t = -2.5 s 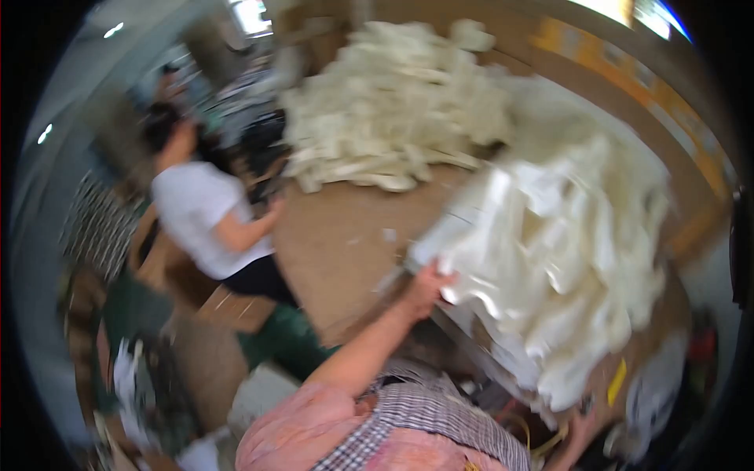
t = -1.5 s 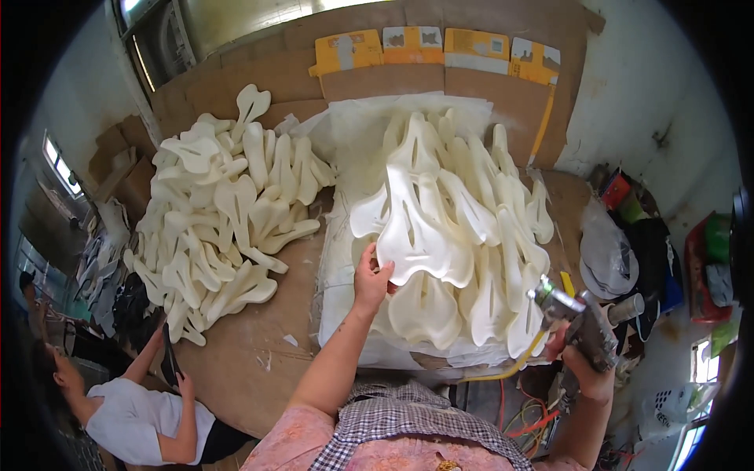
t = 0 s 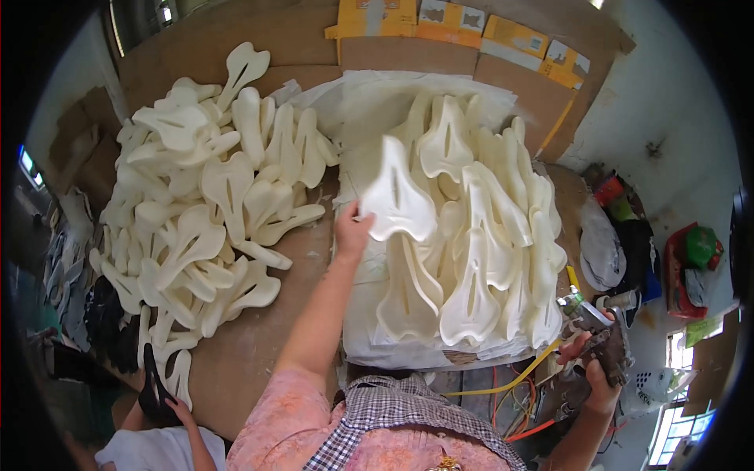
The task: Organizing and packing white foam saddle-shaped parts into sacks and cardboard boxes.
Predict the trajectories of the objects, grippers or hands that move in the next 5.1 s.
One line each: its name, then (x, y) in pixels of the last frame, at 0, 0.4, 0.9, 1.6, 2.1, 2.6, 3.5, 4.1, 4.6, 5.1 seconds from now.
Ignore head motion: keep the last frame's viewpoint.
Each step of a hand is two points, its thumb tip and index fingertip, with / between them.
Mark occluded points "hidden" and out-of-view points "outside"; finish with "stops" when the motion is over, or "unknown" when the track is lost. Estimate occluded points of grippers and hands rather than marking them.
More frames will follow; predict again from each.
metal spray gun: (598, 339) (556, 360) (543, 370) (536, 379) (540, 376) (552, 387) (603, 414) (581, 410) (574, 381) (613, 382)
white foam saddle: (406, 294) (412, 292) (382, 260) (273, 274) (320, 315) stops
white foam saddle: hidden hidden (422, 284) (422, 284) (411, 287) (262, 276) hidden hidden hidden hidden
white foam saddle: (470, 297) (470, 297) (470, 297) (470, 297) (470, 297) (470, 297) (428, 286) (470, 244) (293, 208) (394, 297)
left hand: (370, 214)/(364, 201) (395, 318)/(390, 299) (367, 285)/(358, 270) (315, 286)/(292, 270) (389, 301)/(385, 276) (337, 285)/(325, 282) (421, 319)/(417, 301) (456, 262)/(456, 255) (299, 245)/(306, 240) (491, 240)/(485, 226)
right hand: (589, 361)/(598, 314) (551, 393)/(558, 344) (526, 401)/(537, 351) (529, 403)/(535, 362) (527, 400)/(539, 358) (547, 413)/(552, 370) (588, 432)/(604, 394) (570, 430)/(585, 393) (569, 398)/(576, 367) (604, 399)/(612, 366)

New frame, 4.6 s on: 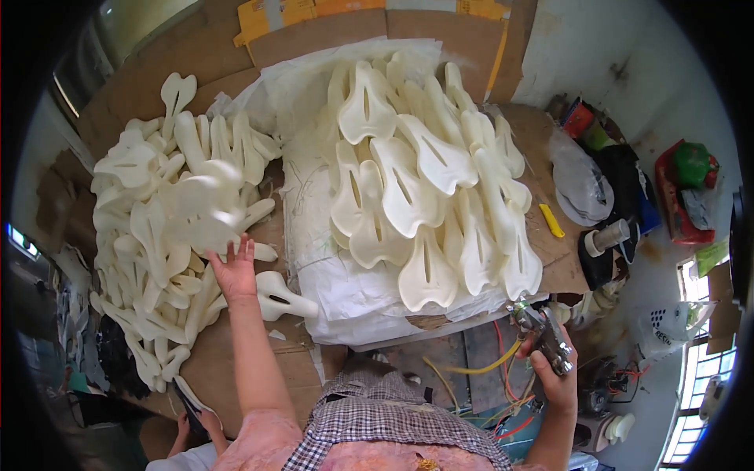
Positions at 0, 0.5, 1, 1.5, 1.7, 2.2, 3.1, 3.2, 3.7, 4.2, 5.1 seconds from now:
metal spray gun: (542, 333) (593, 331) (596, 300) (605, 267) (605, 269) (598, 260) (563, 254) (541, 278) (498, 241) (510, 235) (494, 250)
white foam saddle: (206, 210) (242, 302) stops
white foam saddle: (438, 159) (439, 157) (344, 174) (366, 156) (392, 164) (330, 219) (284, 268) stops
white foam saddle: (406, 188) (406, 188) (406, 188) (406, 188) (406, 188) (406, 188) (406, 188) (338, 197) (328, 242) (169, 296) (178, 276)
white foam saddle: (377, 226) (377, 226) (377, 226) (377, 226) (377, 226) (377, 226) (377, 226) (377, 226) (377, 226) (377, 226) (307, 203)
left hand: (228, 241)/(235, 235) (429, 189)/(421, 176) (349, 222)/(343, 212) (367, 201)/(361, 196) (384, 203)/(378, 195) (324, 266)/(322, 248) (348, 246)/(343, 235) (350, 245)/(345, 238) (331, 271)/(332, 271) (205, 312)/(204, 313) (302, 231)/(300, 228)
right hand: (535, 356)/(543, 316) (582, 356)/(591, 309) (591, 326)/(586, 279) (606, 288)/(597, 251) (608, 293)/(598, 252) (607, 286)/(588, 244) (561, 282)/(554, 239) (542, 304)/(530, 263) (468, 246)/(450, 220) (511, 255)/(502, 219) (489, 278)/(484, 229)

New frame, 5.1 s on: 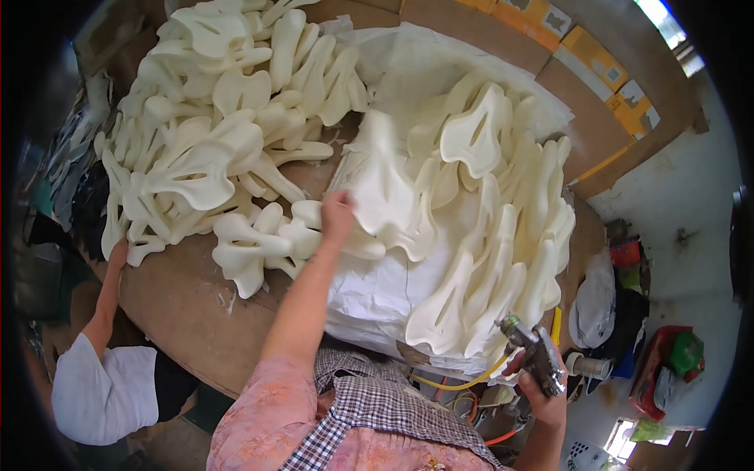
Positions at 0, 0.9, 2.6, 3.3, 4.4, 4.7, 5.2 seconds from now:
metal spray gun: (536, 356) (528, 368) (589, 300) (574, 294) (554, 292) (550, 275) (549, 268)
white foam saddle: (379, 183) (245, 87) hidden hidden hidden hidden hidden
white foam saddle: (416, 224) (358, 218) hidden hidden hidden hidden hidden
white foam saddle: (475, 132) (475, 132) (473, 106) (261, 72) hidden hidden hidden
white foam saddle: hidden hidden hidden (482, 131) (496, 129) (478, 100) (406, 92)
left hand: (352, 202)/(352, 197) (328, 230)/(325, 221) (445, 128)/(443, 123) (358, 132)/(347, 125) (478, 180)/(470, 179) (421, 155)/(418, 135) (357, 144)/(357, 131)
right hand: (520, 377)/(537, 331) (516, 393)/(530, 344) (578, 311)/(590, 286) (559, 309)/(573, 283) (547, 303)/(553, 283) (542, 292)/(549, 261) (538, 281)/(552, 255)

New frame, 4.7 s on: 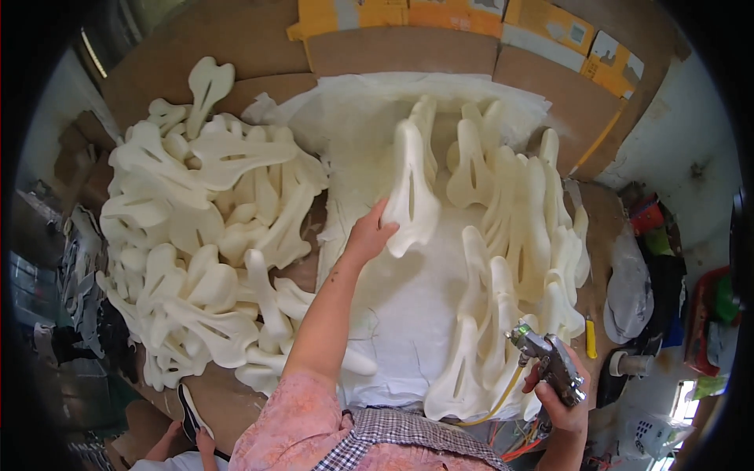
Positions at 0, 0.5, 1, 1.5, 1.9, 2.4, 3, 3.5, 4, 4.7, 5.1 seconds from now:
metal spray gun: (550, 363) (548, 358) (569, 351) (519, 341) (536, 320) (561, 293) (515, 308) (515, 283) (507, 307) (515, 363) (573, 444)
white foam saddle: (411, 194) (324, 218) hidden hidden hidden hidden hidden hidden hidden hidden hidden
white foam saddle: (426, 135) (426, 135) (405, 178) (140, 128) hidden hidden hidden hidden hidden hidden hidden
white foam saddle: hidden hidden hidden (394, 167) (394, 167) (330, 129) hidden hidden hidden hidden hidden
white foam saddle: hidden hidden hidden hidden hidden (413, 153) (426, 162) (347, 152) hidden hidden hidden
white foam saddle: hidden hidden hidden hidden hidden hidden (413, 143) (413, 143) (427, 160) hidden hidden
left hand: (394, 228)/(385, 203) (324, 239)/(320, 222) (394, 210)/(391, 191) (196, 170)/(205, 158) (374, 175)/(363, 161) (323, 153)/(319, 145) (404, 171)/(393, 150) (340, 175)/(333, 161) (411, 174)/(407, 158) (216, 284)/(218, 270) (417, 374)/(408, 354)
right hand: (539, 389)/(551, 340) (532, 381)/(553, 336) (553, 377)/(572, 330) (507, 357)/(519, 318) (520, 346)/(540, 301) (540, 317)/(564, 276) (500, 326)/(515, 291) (503, 300)/(517, 264) (494, 320)/(506, 293) (507, 386)/(513, 342) (564, 461)/(574, 430)

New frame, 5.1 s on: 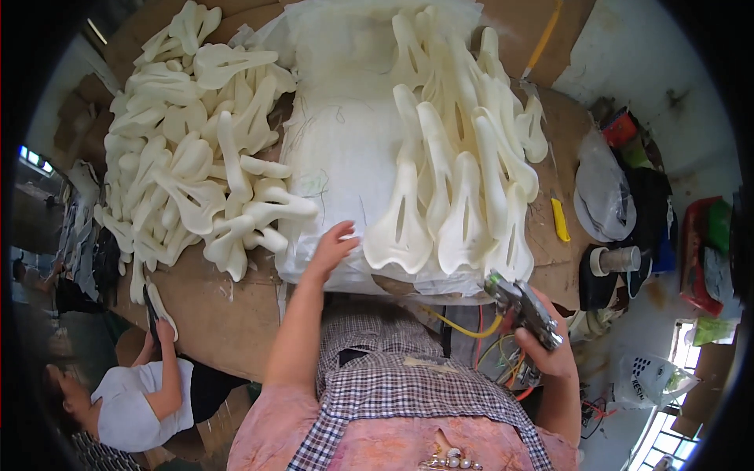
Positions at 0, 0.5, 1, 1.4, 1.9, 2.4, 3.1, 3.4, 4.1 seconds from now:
metal spray gun: (524, 310) (533, 368) (490, 381) (570, 369) (613, 336) (628, 330) (605, 355) stops
white foam saddle: (398, 224) (389, 228) (284, 272) (246, 297) stops
white foam saddle: (463, 218) (463, 218) (463, 218) (463, 218) (444, 158) (423, 207) hidden hidden hidden
white foam saddle: (510, 239) (510, 239) (510, 239) (510, 239) (510, 239) (510, 239) (510, 239) (510, 239) (520, 256)
white foam saddle: hidden hidden hidden hidden hidden hidden (436, 216) (446, 195) hidden
left hand: (358, 240)/(352, 225) (371, 251)/(365, 228) (278, 305)/(268, 285) (269, 259)/(264, 253) (464, 202)/(453, 173) (438, 255)/(432, 224) (423, 247)/(411, 223) (427, 231)/(418, 216) (494, 267)/(489, 254)
right hand: (515, 335)/(522, 288) (521, 393)/(535, 348) (477, 402)/(490, 360) (557, 390)/(573, 352) (608, 359)/(613, 321) (626, 351)/(627, 308) (600, 376)/(605, 336) (596, 362)/(602, 329) (598, 364)/(603, 334)

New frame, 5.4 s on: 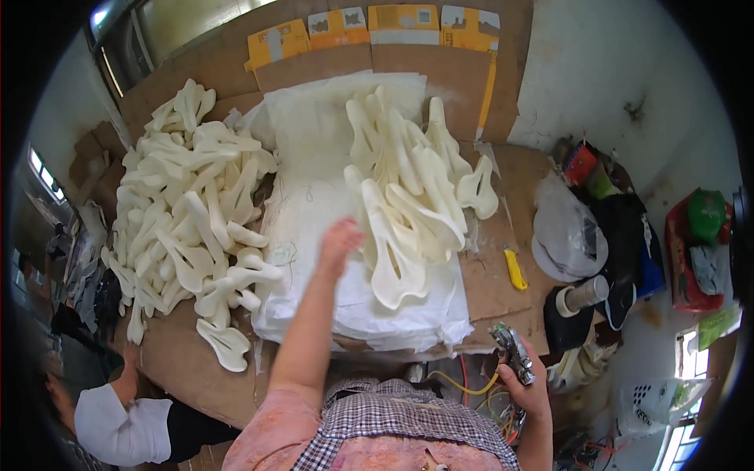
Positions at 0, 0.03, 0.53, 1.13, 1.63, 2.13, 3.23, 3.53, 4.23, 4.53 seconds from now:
metal spray gun: (512, 352) (517, 348) (531, 315) (521, 306) (536, 321) (534, 334) (514, 299) (506, 304) (489, 285) (465, 247)
white foam saddle: (426, 224) (426, 224) (439, 223) (464, 237) (420, 230) (329, 237) hidden hidden hidden hidden
white foam saddle: (392, 253) (392, 253) (392, 253) (392, 253) (392, 253) (392, 253) (196, 182) hidden hidden hidden
white foam saddle: hidden hidden hidden hidden hidden hidden (382, 231) (382, 231) (318, 214) (331, 221)
left hand: (350, 225)/(354, 220) (373, 229)/(376, 225) (433, 222)/(426, 220) (443, 261)/(438, 247) (403, 258)/(395, 238) (322, 271)/(312, 258) (219, 227)/(214, 220) (368, 256)/(356, 240) (322, 240)/(320, 233) (334, 242)/(333, 236)
right hand: (501, 370)/(515, 338) (504, 365)/(518, 333) (523, 322)/(529, 300) (512, 321)/(521, 294) (531, 344)/(531, 309) (533, 355)/(529, 319) (507, 314)/(508, 286) (501, 321)/(500, 292) (482, 303)/(483, 273) (454, 271)/(463, 233)

